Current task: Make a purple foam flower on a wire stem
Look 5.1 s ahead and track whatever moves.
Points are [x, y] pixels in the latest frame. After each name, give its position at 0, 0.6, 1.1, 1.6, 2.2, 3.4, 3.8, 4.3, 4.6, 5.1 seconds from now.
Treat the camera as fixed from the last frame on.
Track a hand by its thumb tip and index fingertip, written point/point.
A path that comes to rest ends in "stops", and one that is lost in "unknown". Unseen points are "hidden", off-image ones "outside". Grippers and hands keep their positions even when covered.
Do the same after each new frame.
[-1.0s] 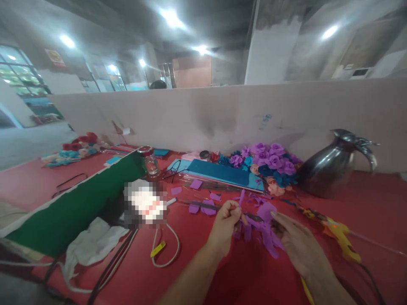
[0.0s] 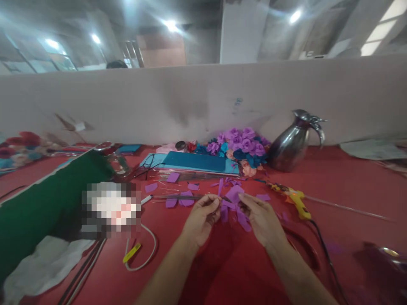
wire stem with purple foam bud: [220, 191] [228, 204] [229, 206] [229, 207] [228, 207] [233, 215] [235, 215] [234, 208] stops
purple foam petal: [235, 197] [235, 197] [235, 197] [234, 197] [235, 197] [241, 204] [240, 204] [239, 201] stops
left hand: [222, 203]/[218, 203] [231, 207]/[226, 204] [232, 207]/[228, 202] [232, 208]/[228, 202] [229, 206]/[228, 202] [232, 209]/[232, 216] [238, 216]/[235, 216] [235, 209]/[233, 215] [233, 207]/[233, 214] [231, 208]/[231, 214]
right hand: [239, 197]/[239, 200] [240, 196]/[238, 200] [239, 197]/[237, 200] [239, 198]/[236, 201] [238, 199]/[238, 201] [240, 206]/[237, 209] [236, 208]/[237, 213] [238, 203]/[239, 209] stops

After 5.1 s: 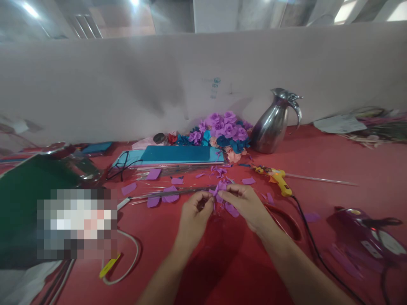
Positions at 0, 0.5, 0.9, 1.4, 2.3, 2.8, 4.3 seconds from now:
wire stem with purple foam bud: [216, 197] [216, 197] [216, 197] [213, 199] [205, 193] stops
purple foam petal: [220, 190] [219, 190] [219, 191] [217, 191] [206, 186] [204, 190] [205, 196]
left hand: [214, 199]/[215, 205] [218, 198]/[218, 202] [219, 199]/[218, 203] [216, 201]/[215, 205] [208, 197]/[208, 199] [209, 200]/[205, 204] [208, 200]/[209, 200]
right hand: [219, 193]/[223, 201] [220, 193]/[223, 203] [218, 196]/[220, 202] [215, 195]/[217, 199] [210, 208]/[203, 214] [206, 211]/[209, 226] [203, 213]/[203, 221]

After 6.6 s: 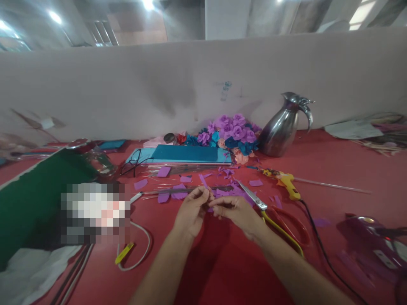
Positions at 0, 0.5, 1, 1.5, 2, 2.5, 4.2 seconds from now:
wire stem with purple foam bud: [205, 186] [206, 186] [206, 186] [214, 191] [210, 187] [206, 185] [170, 175]
left hand: [213, 191]/[209, 196] [214, 190]/[208, 196] [214, 189]/[208, 195] [218, 195]/[217, 195] [215, 194]/[214, 197] [214, 190]/[209, 195] [179, 177]/[175, 182]
right hand: [211, 209]/[207, 207] [212, 209]/[210, 206] [212, 209]/[211, 205] [216, 204]/[211, 204] [213, 206]/[209, 207] [213, 208]/[208, 210] [192, 251]/[185, 261]

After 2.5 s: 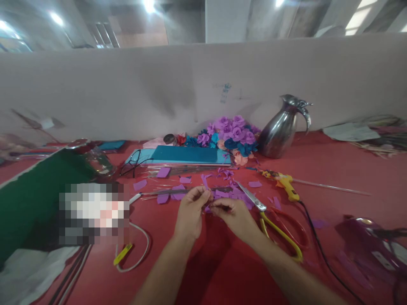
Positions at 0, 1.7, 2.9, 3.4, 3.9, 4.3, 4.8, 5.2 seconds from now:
wire stem with purple foam bud: [206, 186] [170, 176] [163, 183] [163, 186] [166, 187] [168, 186] stops
left hand: [213, 191]/[208, 196] [178, 178]/[175, 183] [176, 191]/[175, 189] [166, 194]/[167, 194] [167, 198]/[169, 196] [167, 197]/[169, 194] [170, 198]/[171, 194] [171, 198]/[172, 194]
right hand: [212, 209]/[207, 211] [191, 252]/[185, 262] [184, 204]/[185, 205] [184, 198]/[182, 200] [185, 195]/[181, 195] [182, 195]/[183, 198] [188, 196]/[181, 197] [188, 194]/[180, 193]

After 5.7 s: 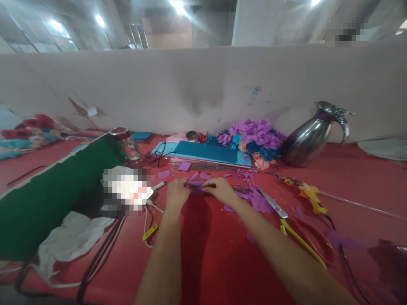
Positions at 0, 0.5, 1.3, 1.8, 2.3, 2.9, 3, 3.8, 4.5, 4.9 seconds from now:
wire stem with purple foam bud: [192, 178] [192, 178] [192, 178] [193, 179] [193, 179] [215, 181] [216, 180] [215, 179] [215, 182] [220, 180]
purple foam petal: [198, 187] [199, 186] [198, 187] [199, 186] [198, 187] [223, 194] [227, 195] [231, 189] [232, 195] [236, 197]
yellow-handled scissors: [287, 223] [287, 223] [287, 223] [287, 223] [287, 223] [287, 223] [287, 223] [287, 223] [291, 221] [297, 235]
left hand: [190, 191]/[192, 186] [192, 190]/[192, 186] [188, 190]/[192, 187] [193, 189]/[193, 188] [189, 189]/[192, 188] [231, 196]/[226, 192] [232, 194]/[228, 192] [233, 186]/[225, 189] [237, 191]/[226, 192] [240, 194]/[230, 193]
right hand: [204, 190]/[200, 191] [205, 188]/[202, 190] [203, 193]/[199, 191] [203, 186]/[200, 188] [203, 188]/[199, 191] [228, 191]/[225, 193] [235, 187]/[232, 189] [241, 199]/[241, 204] [297, 236]/[292, 212] [297, 252]/[285, 219]

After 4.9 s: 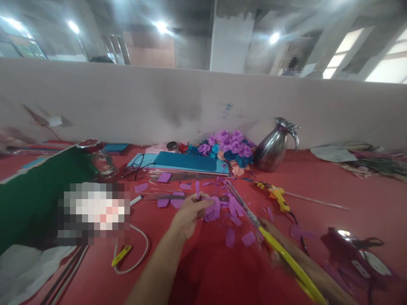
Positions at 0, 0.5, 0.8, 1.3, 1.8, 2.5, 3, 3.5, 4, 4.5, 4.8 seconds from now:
wire stem with purple foam bud: [198, 190] [196, 191] [196, 192] [195, 191] [194, 192] [199, 190] [193, 190] [188, 207] [190, 207] stops
purple foam petal: [212, 205] [212, 209] [212, 209] [212, 208] [210, 193] [214, 206] [209, 207] [195, 226] stops
yellow-handled scissors: [267, 235] [260, 237] [255, 239] [259, 236] [254, 218] [257, 221] stops
yellow hot glue gun: [277, 195] [277, 195] [277, 195] [277, 195] [277, 195] [277, 195] [282, 192] [245, 216] [219, 228] [218, 226] [220, 224]
left hand: [216, 201]/[207, 202] [217, 204]/[208, 205] [216, 204]/[208, 205] [215, 203]/[207, 203] [213, 194]/[202, 201] [215, 200]/[211, 199] [209, 204]/[203, 203] [194, 222]/[192, 223] [192, 223]/[193, 224] stops

